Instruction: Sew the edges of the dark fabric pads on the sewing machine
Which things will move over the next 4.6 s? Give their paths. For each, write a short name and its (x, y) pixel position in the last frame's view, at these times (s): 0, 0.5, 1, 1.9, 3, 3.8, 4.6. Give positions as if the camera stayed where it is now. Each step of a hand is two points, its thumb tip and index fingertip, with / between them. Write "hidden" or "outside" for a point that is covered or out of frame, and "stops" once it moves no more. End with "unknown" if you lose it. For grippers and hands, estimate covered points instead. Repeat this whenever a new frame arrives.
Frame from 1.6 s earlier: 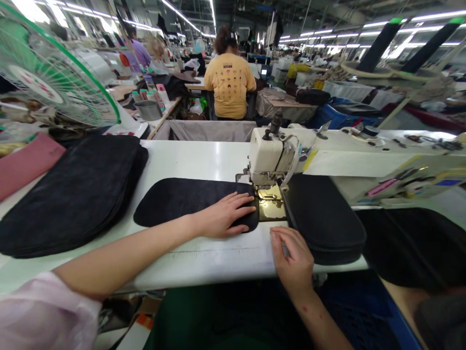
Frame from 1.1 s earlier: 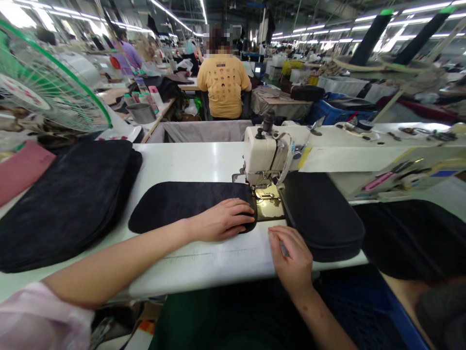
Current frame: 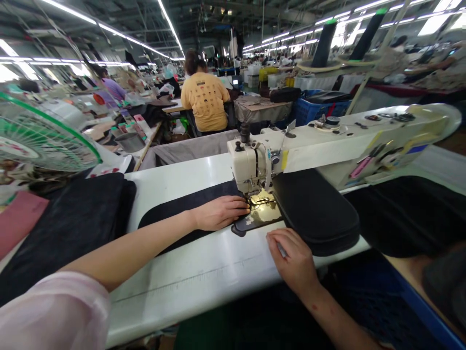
black rounded fabric pad: (192, 211) (193, 233) (195, 247) (239, 257) (241, 281) (239, 274) (239, 288)
small gray metal tool: (282, 250) (282, 249) (282, 248) (304, 321) hidden hidden hidden
left hand: (238, 219)/(252, 215) (242, 219)/(255, 213) (246, 224)/(253, 213) (254, 254)/(246, 231) outside outside outside
right hand: (271, 237)/(267, 243) (272, 237)/(267, 243) (273, 238)/(267, 243) (284, 299)/(288, 297) outside (286, 346)/(285, 348) outside

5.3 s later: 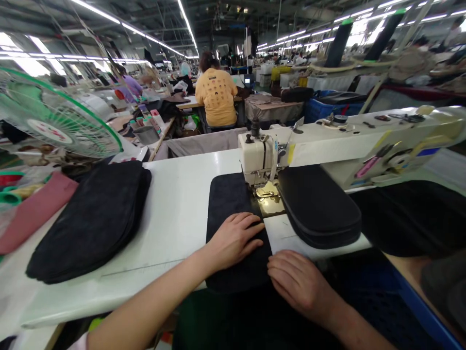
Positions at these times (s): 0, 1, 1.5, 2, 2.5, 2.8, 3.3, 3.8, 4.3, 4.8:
black rounded fabric pad: (237, 224) (232, 234) (232, 251) (238, 238) (239, 236) (239, 228) (235, 210) (231, 188) (228, 181) (222, 178)
left hand: (262, 242)/(267, 228) (252, 224)/(247, 205) (248, 205)/(247, 194) (256, 206)/(252, 191) (257, 213)/(251, 200) (261, 224)/(258, 205) (261, 237)/(266, 224) (252, 214)/(257, 209) (247, 211)/(256, 211) (241, 205)/(254, 204)
right hand: (276, 274)/(267, 277) (275, 278)/(266, 277) (285, 308)/(272, 312) (285, 285)/(275, 286) (284, 282)/(274, 285) (278, 271)/(272, 276) (271, 249)/(266, 253) (260, 219)/(257, 222) (256, 214)/(251, 205) (263, 226)/(259, 214)

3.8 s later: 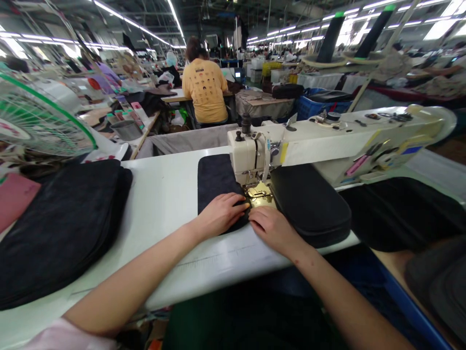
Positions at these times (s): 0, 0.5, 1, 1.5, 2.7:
black rounded fabric pad: (221, 189) (217, 181) (211, 179) (195, 198) (192, 215)
left hand: (244, 216)/(249, 210) (239, 213)/(248, 213) (232, 207)/(246, 205) (245, 210)/(252, 204) (238, 253)/(243, 239)
right hand: (252, 221)/(249, 224) (248, 215)/(242, 206) (255, 228)/(251, 215) (253, 228)/(250, 216) (304, 229)/(300, 218)

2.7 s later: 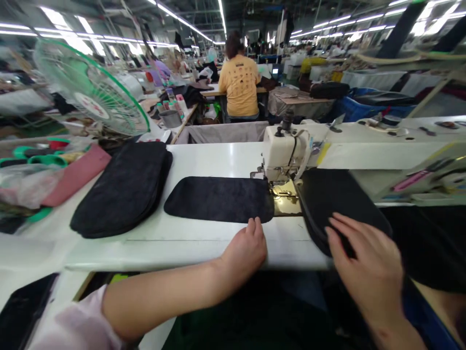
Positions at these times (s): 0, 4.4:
gray rounded foam sheet: (342, 206) (290, 314)
right hand: (330, 233)/(327, 222) outside

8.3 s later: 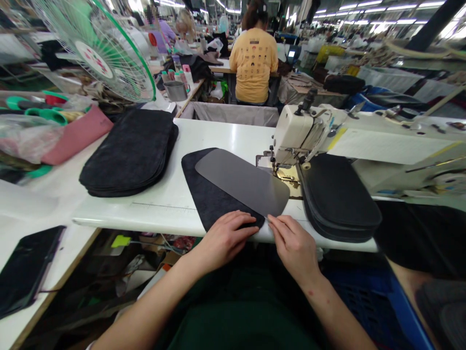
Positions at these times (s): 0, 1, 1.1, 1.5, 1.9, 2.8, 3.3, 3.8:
pink-handled scissors: (272, 223) (267, 225) (276, 219) (269, 230) (268, 229) (267, 232) (267, 234) (294, 259)
right hand: (274, 226)/(267, 216) (273, 228)/(265, 217) (277, 226)/(269, 215) (271, 231)/(266, 222) (269, 231)/(264, 221) (268, 233)/(263, 224) (264, 229)/(260, 223) (280, 247)/(289, 270)

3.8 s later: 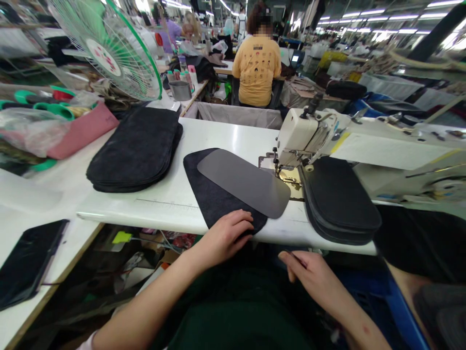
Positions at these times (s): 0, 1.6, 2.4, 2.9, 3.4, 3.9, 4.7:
black rounded fabric pad: (220, 198) (207, 192) (213, 196) (225, 199) (232, 190) (230, 190) (239, 164)
gray rounded foam sheet: (244, 182) hidden hidden (282, 236) (274, 218) hidden hidden
pink-handled scissors: (295, 258) hidden hidden (301, 247) (280, 225) (287, 221) (295, 217)
left hand: (249, 236)/(256, 233) (253, 223)/(256, 222) (258, 222)/(260, 218) (272, 219)/(274, 217) (270, 213)/(272, 215) (273, 211)/(271, 217) (264, 195)/(276, 186)

